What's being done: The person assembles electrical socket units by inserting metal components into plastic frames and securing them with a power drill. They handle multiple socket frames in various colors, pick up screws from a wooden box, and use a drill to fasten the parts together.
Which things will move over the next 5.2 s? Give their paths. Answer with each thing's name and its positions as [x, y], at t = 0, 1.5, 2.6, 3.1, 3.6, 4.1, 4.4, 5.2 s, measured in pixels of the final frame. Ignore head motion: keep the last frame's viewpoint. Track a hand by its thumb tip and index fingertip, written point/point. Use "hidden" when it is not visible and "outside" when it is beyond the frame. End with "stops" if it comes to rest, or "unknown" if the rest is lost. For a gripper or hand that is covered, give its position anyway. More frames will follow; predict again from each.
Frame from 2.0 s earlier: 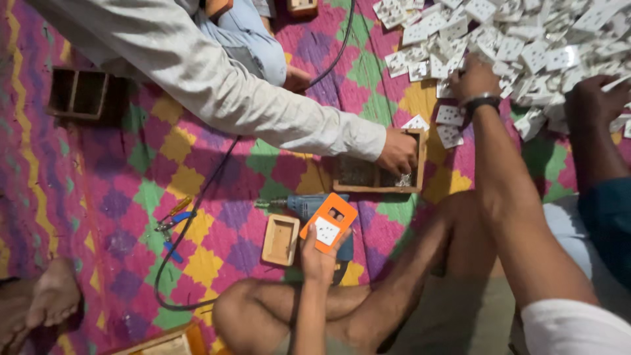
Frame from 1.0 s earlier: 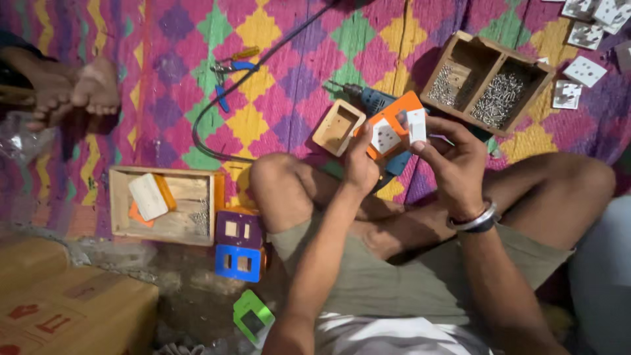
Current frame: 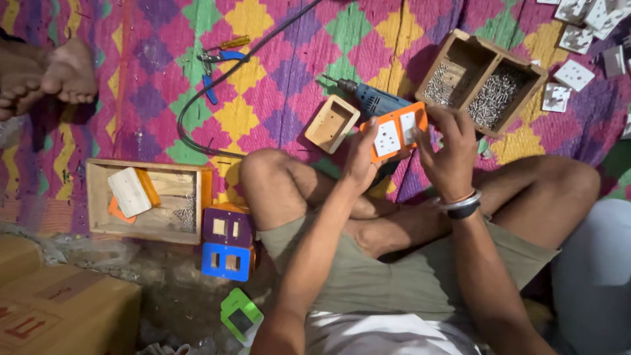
orange faceplate with white socket: [396, 132] [388, 126] [371, 127] [370, 126] [389, 129] stops
white switch module: [408, 127] [398, 120] [381, 118] [378, 119] [398, 124] stops
left hand: [371, 120]/[397, 119] [369, 117]/[387, 114] [346, 117]/[366, 114] [347, 122]/[368, 121] [364, 118]/[385, 115] [369, 122]/[389, 120] [371, 122]/[393, 124] [374, 127]/[387, 126]
right hand: [417, 129]/[429, 109] [414, 139]/[408, 134] [424, 115]/[424, 116] [465, 97]/[468, 93] [443, 130]/[441, 130] [393, 162]/[398, 164] [386, 169]/[380, 163] [392, 151]/[390, 150]

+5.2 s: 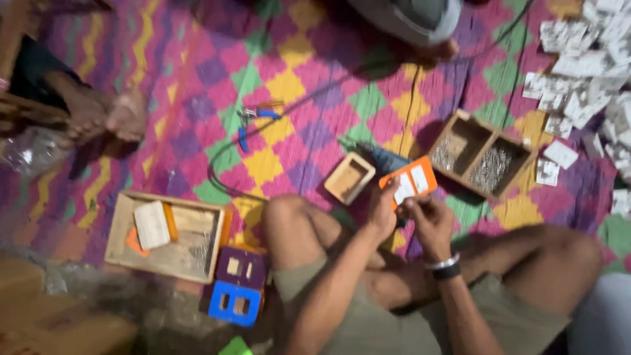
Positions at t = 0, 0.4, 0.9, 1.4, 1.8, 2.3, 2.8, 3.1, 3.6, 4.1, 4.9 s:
orange faceplate with white socket: [409, 182] [408, 187] [399, 181] [385, 177] [387, 179] [394, 181] [404, 175] [412, 177] [421, 171] [412, 177] [383, 171]
white switch module: [419, 178] [419, 183] [409, 175] [394, 171] [396, 173] [402, 174] [413, 169] [423, 170] [433, 168] [424, 172] [391, 164]
left hand: [395, 178]/[407, 179] [396, 180]/[406, 182] [383, 178]/[392, 171] [370, 173]/[380, 167] [372, 173]/[382, 167] [373, 179]/[389, 171] [387, 167]/[405, 165] [397, 168]/[415, 169] [403, 161]/[422, 158] [400, 169]/[415, 163] [359, 168]/[382, 162]
right hand: [409, 202]/[407, 201] [408, 202]/[407, 206] [417, 198]/[421, 204] [468, 171]/[474, 165] [474, 169]/[477, 164] [458, 158]/[457, 153] [423, 183]/[418, 177] [429, 176]/[426, 175] [439, 165]/[438, 161] [429, 174]/[435, 171] [485, 159]/[492, 153]

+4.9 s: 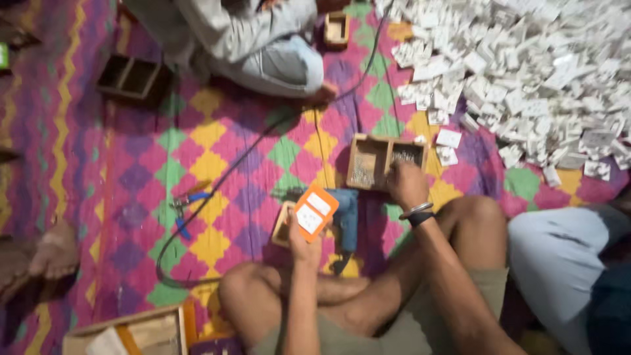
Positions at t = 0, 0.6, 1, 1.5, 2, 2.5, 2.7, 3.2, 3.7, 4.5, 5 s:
orange faceplate with white socket: [314, 211] [327, 216] [338, 212] [339, 216] [332, 218] [326, 218] [326, 223] [315, 210] [312, 206] [327, 216] [325, 215]
white switch module: [318, 203] [332, 207] [343, 202] [346, 205] hidden hidden hidden [321, 201] [319, 198] hidden hidden
left hand: [292, 215]/[310, 203] [302, 212]/[322, 203] [318, 206]/[338, 201] [322, 210]/[338, 202] [321, 216]/[332, 208] [319, 219]/[328, 218] [318, 223]/[326, 217] [303, 204]/[307, 197] [301, 208]/[277, 197] [340, 234]/[327, 207] [317, 209]/[327, 199]
right hand: [390, 175]/[393, 169] [395, 170]/[396, 162] [343, 215]/[341, 211] [335, 217]/[333, 215] [330, 217]/[331, 218] [327, 218]/[332, 219] [326, 216]/[333, 218] [324, 194]/[330, 188] [333, 191]/[327, 187] [341, 194]/[334, 192] [334, 186]/[330, 195]

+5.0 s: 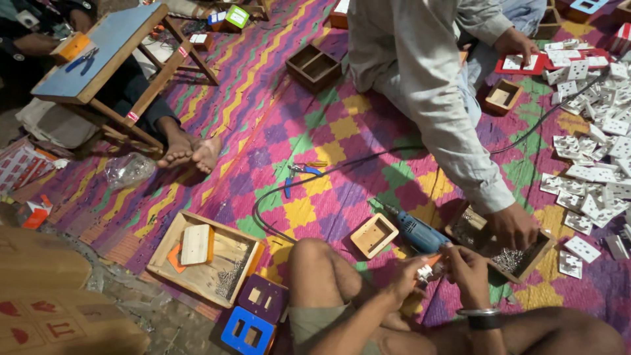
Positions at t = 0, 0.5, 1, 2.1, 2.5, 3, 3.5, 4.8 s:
orange faceplate with white socket: [426, 267] [401, 244] [414, 254] [426, 256] [420, 254] [418, 252] [411, 249] [416, 253]
white switch module: hidden [408, 239] [421, 249] [433, 252] [427, 247] [425, 245] [417, 242] [421, 246]
left hand: [422, 256]/[434, 255] [379, 235]/[400, 236] [393, 244]/[413, 250] [403, 247]/[426, 256] [395, 246]/[417, 249] [394, 243]/[416, 244] [387, 240]/[409, 240] [392, 244]/[410, 248]
right hand: [450, 247]/[440, 252] [470, 267]/[472, 266] [482, 252]/[480, 244] [444, 260]/[443, 260] [440, 258]/[443, 259] [434, 249]/[446, 254] [431, 265]/[436, 251] [505, 272]/[504, 268]

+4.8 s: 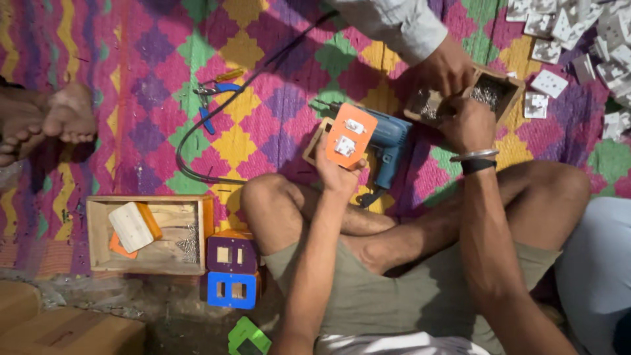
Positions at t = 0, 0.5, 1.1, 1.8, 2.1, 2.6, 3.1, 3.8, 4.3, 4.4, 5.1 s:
orange faceplate with white socket: [350, 136] [367, 146] [372, 149] [373, 151] [372, 153] [372, 149] [367, 155] [374, 157] [364, 151] [365, 159] [374, 146]
white switch module: [354, 126] [373, 137] [380, 140] [381, 143] [380, 146] hidden hidden hidden [372, 141] [373, 149] [383, 139]
left hand: [322, 138]/[343, 132] [342, 142]/[362, 140] [354, 148]/[372, 144] [354, 146]/[373, 144] [356, 148]/[376, 146] [358, 146]/[374, 145] [355, 150]/[372, 144] [358, 148]/[377, 142] [332, 147]/[362, 138] [330, 149]/[364, 141] [348, 147]/[371, 139]
right hand: [444, 117]/[442, 113] [428, 111]/[435, 109] [382, 145]/[385, 141] [384, 142]/[383, 138] [385, 142]/[382, 140] [378, 141]/[383, 139] [386, 130]/[391, 130] [383, 140]/[394, 141] [424, 107]/[427, 110] [421, 112]/[421, 114] [405, 143]/[407, 139]

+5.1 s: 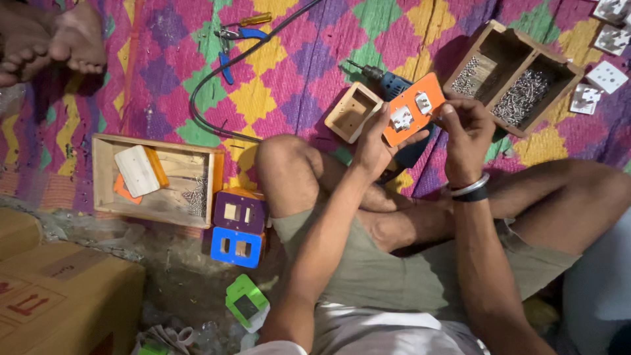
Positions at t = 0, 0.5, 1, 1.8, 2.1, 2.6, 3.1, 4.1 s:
orange faceplate with white socket: [411, 109] [402, 96] [409, 102] [384, 99] [385, 105] [386, 97] [386, 91] [398, 106]
white switch module: [423, 103] [410, 87] [418, 92] [392, 88] [392, 93] [391, 84] [392, 79] [406, 97]
left hand: [382, 107]/[409, 102] [379, 101]/[399, 91] [387, 108]/[405, 101] [371, 109]/[386, 99] [366, 108]/[379, 98] [362, 104]/[378, 93] [358, 103]/[371, 94] [377, 107]/[393, 97]
right hand: [447, 110]/[450, 106] [425, 123]/[430, 120] [418, 123]/[416, 121] [407, 124]/[414, 117] [400, 127]/[411, 114] [396, 143]/[412, 114] [423, 117]/[427, 110] [407, 154]/[417, 113]

